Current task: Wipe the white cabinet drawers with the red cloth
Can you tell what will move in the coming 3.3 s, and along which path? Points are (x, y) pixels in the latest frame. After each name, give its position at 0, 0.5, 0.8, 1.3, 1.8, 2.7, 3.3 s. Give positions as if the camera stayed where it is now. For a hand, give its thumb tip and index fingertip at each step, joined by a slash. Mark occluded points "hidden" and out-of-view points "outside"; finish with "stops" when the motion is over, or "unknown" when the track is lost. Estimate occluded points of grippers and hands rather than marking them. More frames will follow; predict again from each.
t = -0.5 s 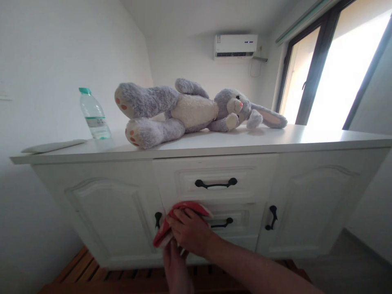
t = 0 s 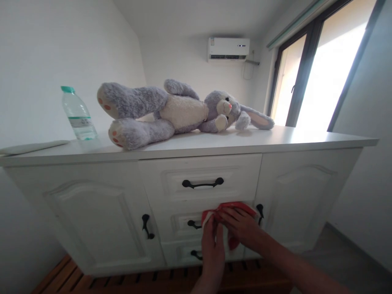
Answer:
red cloth: (229, 216) (245, 237) (217, 239) (176, 222) (210, 224) (181, 240) (202, 227)
left hand: (221, 223)/(214, 214) (241, 240)/(238, 236) (209, 245)/(206, 239) (160, 232)/(157, 223) (219, 228)/(214, 215) (183, 249)/(183, 236) (209, 239)/(209, 222)
right hand: (226, 226)/(218, 216) (243, 247)/(233, 239) (211, 252)/(206, 241) (164, 240)/(160, 228) (219, 227)/(212, 218) (185, 243)/(182, 235) (213, 225)/(206, 219)

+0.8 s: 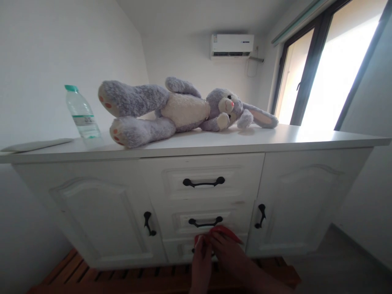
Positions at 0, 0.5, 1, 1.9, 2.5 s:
red cloth: (217, 238) (176, 220) (210, 223) (181, 238) (202, 225)
left hand: (209, 243)/(207, 237) (160, 229)/(158, 220) (218, 227)/(214, 214) (183, 247)/(183, 234) (208, 237)/(209, 220)
right hand: (211, 250)/(206, 239) (164, 238)/(161, 226) (220, 226)/(212, 217) (185, 241)/(182, 233) (213, 224)/(206, 218)

